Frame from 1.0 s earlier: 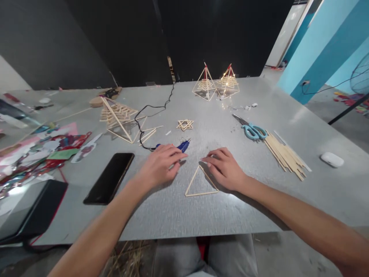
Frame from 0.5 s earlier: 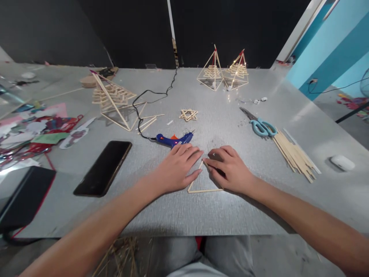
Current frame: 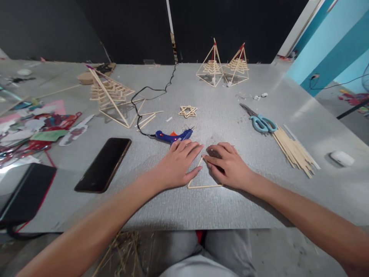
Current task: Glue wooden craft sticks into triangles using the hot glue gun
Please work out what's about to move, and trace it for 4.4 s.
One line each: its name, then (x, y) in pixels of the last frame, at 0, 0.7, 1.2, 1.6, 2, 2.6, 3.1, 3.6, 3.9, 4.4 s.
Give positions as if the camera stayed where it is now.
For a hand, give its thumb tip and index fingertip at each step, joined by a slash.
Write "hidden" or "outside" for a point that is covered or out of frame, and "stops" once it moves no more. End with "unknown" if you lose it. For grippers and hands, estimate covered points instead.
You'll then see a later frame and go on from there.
left hand: (200, 167)/(202, 148) (195, 183)/(201, 150) (196, 181)/(201, 148) (198, 191)/(193, 168) (201, 189)/(185, 181) (201, 188)/(187, 182) (200, 188)/(186, 183) (198, 175)/(183, 178) (189, 166)/(174, 172) (191, 177)/(175, 180)
right hand: (209, 165)/(202, 158) (207, 180)/(202, 158) (206, 188)/(202, 158) (207, 188)/(202, 159) (207, 188)/(201, 159) (207, 188)/(201, 159) (207, 189)/(201, 159) (212, 165)/(203, 155) (207, 185)/(201, 158) (207, 192)/(201, 159)

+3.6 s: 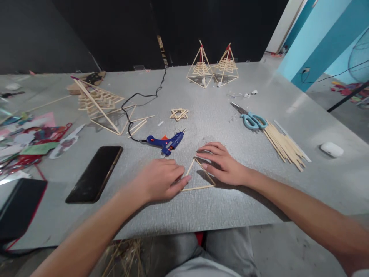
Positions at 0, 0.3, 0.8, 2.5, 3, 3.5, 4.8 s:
left hand: (189, 177)/(176, 181) (180, 168)/(166, 176) (184, 179)/(168, 184) unknown
right hand: (204, 166)/(194, 157) (200, 186)/(193, 160) (201, 193)/(193, 161) (208, 158)/(202, 155) (204, 169)/(194, 156) (205, 169)/(196, 158) (214, 145)/(208, 147)

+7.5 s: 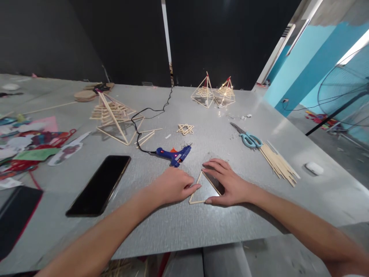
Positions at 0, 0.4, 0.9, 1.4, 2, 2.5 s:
left hand: (199, 186)/(182, 192) (198, 186)/(183, 193) (198, 183)/(185, 191) (197, 181)/(187, 189) (196, 180)/(190, 182) (197, 183)/(189, 183)
right hand: (207, 205)/(201, 172) (207, 198)/(202, 168) (212, 179)/(205, 170) (212, 178)/(205, 170) (215, 190)/(214, 190) (225, 197)/(238, 185)

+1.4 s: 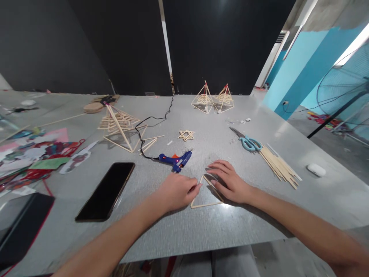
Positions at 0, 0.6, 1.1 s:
left hand: (198, 185)/(189, 193) (197, 184)/(192, 186) (198, 187)/(191, 187)
right hand: (213, 182)/(206, 174) (215, 194)/(214, 193) (226, 201)/(238, 188)

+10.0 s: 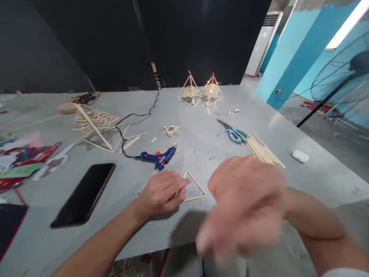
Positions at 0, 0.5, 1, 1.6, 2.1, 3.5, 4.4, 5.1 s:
wooden stick triangle: (190, 190) (188, 187) (190, 185) (190, 185) (189, 187) (190, 172) (200, 149) (196, 154)
left hand: (182, 185)/(191, 184) (190, 201)/(197, 200) (191, 200)/(199, 200) (194, 199)/(199, 197) (193, 199)/(200, 196) (161, 160)/(168, 160) (171, 166)/(175, 166) (181, 170)/(184, 172)

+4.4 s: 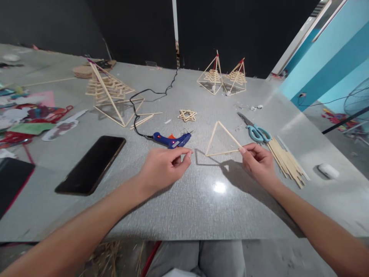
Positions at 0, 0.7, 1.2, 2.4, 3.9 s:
wooden stick triangle: (222, 142) (219, 148) (216, 153) (203, 184) (201, 167)
light blue handled scissors: (255, 129) (255, 129) (255, 129) hidden (245, 155)
left hand: (189, 155)/(192, 156) (202, 163)/(201, 164) (198, 153)/(200, 155) (189, 173)/(202, 171) (194, 170)/(201, 172)
right hand: (239, 149)/(240, 155) (238, 158)/(239, 166) (215, 174)/(216, 176) unknown

